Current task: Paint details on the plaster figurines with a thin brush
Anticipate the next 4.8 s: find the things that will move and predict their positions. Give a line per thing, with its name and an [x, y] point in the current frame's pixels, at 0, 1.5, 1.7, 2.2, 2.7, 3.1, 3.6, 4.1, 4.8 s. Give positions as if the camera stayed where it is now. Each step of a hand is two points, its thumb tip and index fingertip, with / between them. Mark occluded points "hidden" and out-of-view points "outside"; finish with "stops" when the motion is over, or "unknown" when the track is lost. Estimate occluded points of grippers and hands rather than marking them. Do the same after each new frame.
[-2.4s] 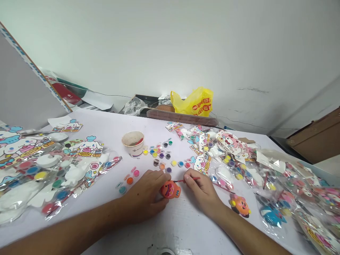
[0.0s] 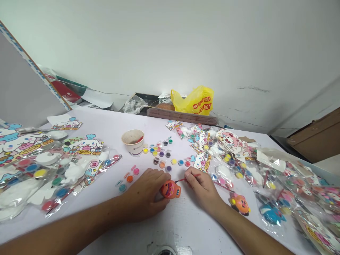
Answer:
thin red paintbrush: [188, 178] [188, 180] [188, 180] [188, 180] [188, 181] [186, 181] [187, 180] [202, 188] [194, 186]
left hand: [165, 198]/[169, 188] [166, 199]/[167, 191] [165, 199]/[167, 191] [165, 199]/[168, 191] [165, 199]/[167, 191] [167, 204]/[168, 191] [166, 203]/[167, 191] [167, 198]/[170, 185] [167, 198]/[171, 186]
right hand: [186, 171]/[191, 185] [186, 173]/[193, 188] [185, 172]/[192, 187] [186, 173]/[192, 188] [187, 172]/[193, 187] [185, 173]/[192, 187] [185, 172]/[192, 186] [204, 181]/[202, 199] [194, 183]/[194, 196]

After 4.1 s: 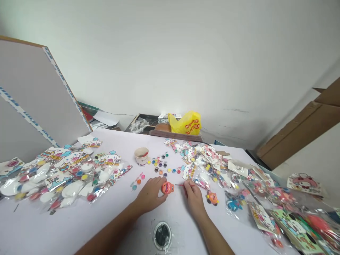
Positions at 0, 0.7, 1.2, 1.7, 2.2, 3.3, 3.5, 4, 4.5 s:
thin red paintbrush: [185, 185] [182, 185] [181, 189] [176, 192] [175, 192] [164, 171] [164, 170] [164, 169] [169, 170]
left hand: [165, 194]/[167, 185] [165, 194]/[168, 186] [165, 194]/[164, 190] stops
right hand: [186, 180]/[186, 192] [181, 183]/[182, 192] [183, 184]/[183, 194] [173, 187]/[172, 198] [175, 187]/[177, 199] [163, 167]/[166, 174] [163, 166]/[165, 174] [163, 166]/[166, 174] [170, 163]/[175, 172]

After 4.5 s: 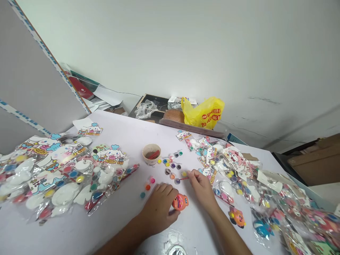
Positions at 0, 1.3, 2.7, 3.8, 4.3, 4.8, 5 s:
thin red paintbrush: [186, 178] [200, 207] [200, 204] [198, 209] [195, 211] [196, 211] [199, 209]
right hand: [189, 170]/[194, 183] [201, 202]/[205, 215] [199, 202]/[203, 214] [198, 204]/[203, 217] [196, 206]/[199, 217] [197, 206]/[201, 217] [199, 205]/[203, 217]

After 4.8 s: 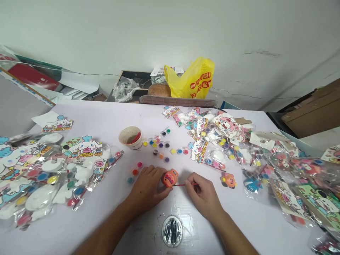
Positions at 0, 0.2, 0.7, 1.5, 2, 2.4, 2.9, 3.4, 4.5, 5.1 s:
thin red paintbrush: [185, 185] [188, 183] [187, 183] [187, 182] [185, 184] [191, 178] [190, 178] stops
right hand: [186, 180]/[191, 188] [188, 179]/[192, 188] [186, 180]/[191, 189] [187, 179]/[190, 189] [180, 182]/[184, 192] [191, 175]/[195, 187] [189, 176]/[194, 187] [188, 176]/[195, 187] [190, 174]/[196, 185] [188, 176]/[193, 186]

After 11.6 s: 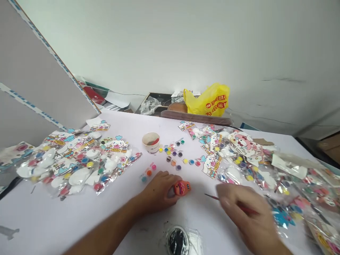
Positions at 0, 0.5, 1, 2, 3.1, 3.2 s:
thin red paintbrush: [229, 203] [194, 185] [195, 187] [195, 190] [196, 186] [197, 189]
right hand: [221, 203]/[235, 220] [198, 177]/[202, 191] [196, 180]/[201, 193] [198, 183]/[202, 200] [203, 181]/[202, 198] [202, 179]/[203, 198]

